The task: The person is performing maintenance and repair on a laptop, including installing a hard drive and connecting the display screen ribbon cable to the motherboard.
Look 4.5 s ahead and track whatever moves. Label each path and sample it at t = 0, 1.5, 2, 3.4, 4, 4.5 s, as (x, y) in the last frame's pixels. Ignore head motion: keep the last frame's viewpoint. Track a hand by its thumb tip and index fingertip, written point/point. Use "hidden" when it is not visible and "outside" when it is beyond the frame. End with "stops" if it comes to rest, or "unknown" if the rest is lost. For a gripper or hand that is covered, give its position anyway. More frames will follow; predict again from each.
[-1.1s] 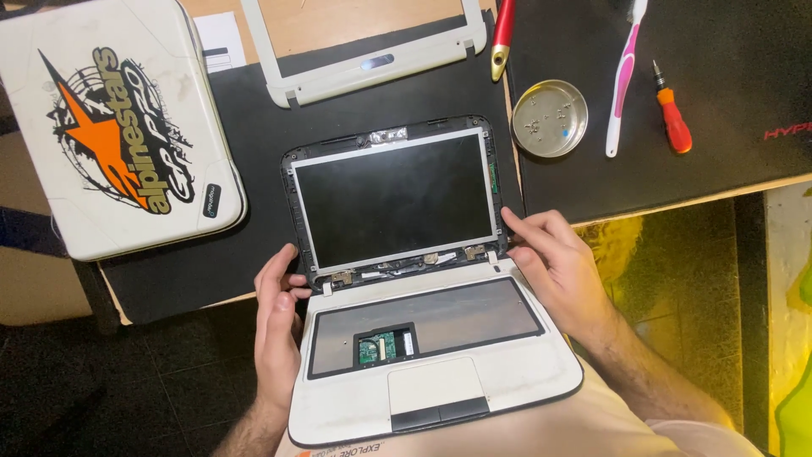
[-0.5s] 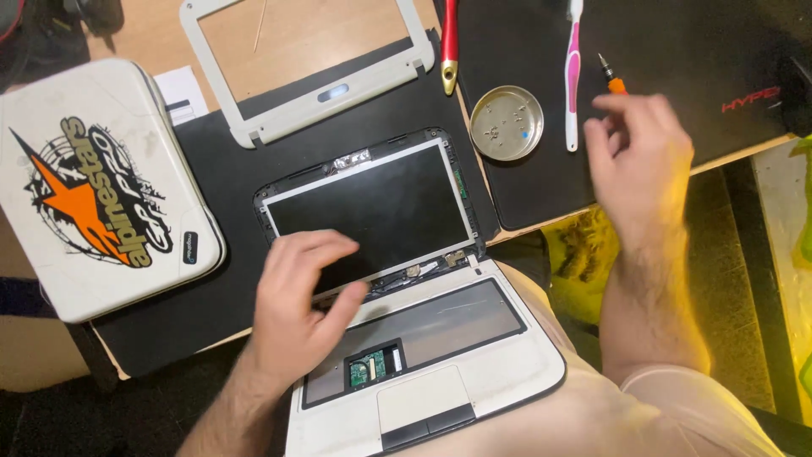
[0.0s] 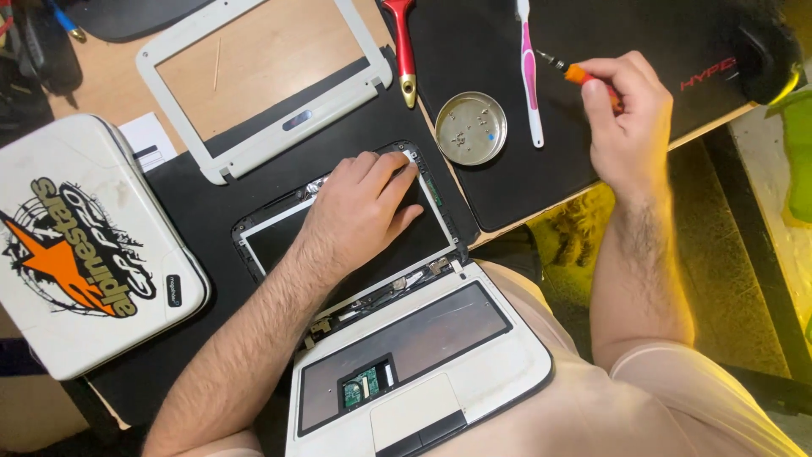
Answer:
orange-red screwdriver: (589, 80) (525, 121) (443, 157) (424, 166) (439, 145) (435, 148)
left hand: (414, 205)/(412, 169) (407, 188)/(406, 168) (404, 182)/(402, 173) (395, 175)/(396, 167) (408, 189)/(405, 164) (408, 190)/(404, 166)
right hand: (593, 81)/(580, 72) (525, 112)/(540, 103) (455, 154)/(476, 130) (432, 161)/(458, 141) (438, 137)/(464, 116) (435, 139)/(460, 119)

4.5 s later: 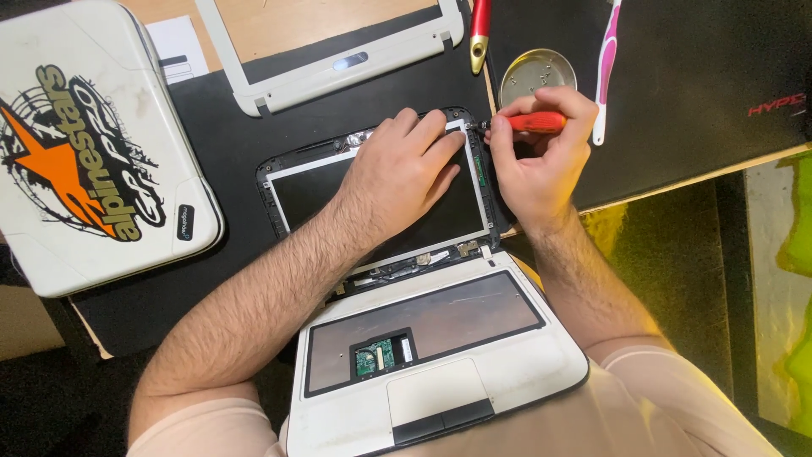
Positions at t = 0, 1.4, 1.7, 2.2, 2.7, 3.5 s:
orange-red screwdriver: (523, 123) (471, 126) (472, 125) hidden hidden (622, 104)
left hand: (452, 165)/(455, 138) (451, 164)/(454, 140) (451, 164)/(455, 138) (452, 164)/(458, 131) (449, 165)/(454, 137) (438, 177)/(458, 134)
right hand: (499, 115)/(539, 98) (480, 111)/(495, 102) (484, 118)/(492, 98) (466, 117)/(470, 116) (484, 125)/(493, 120) (612, 92)/(614, 90)

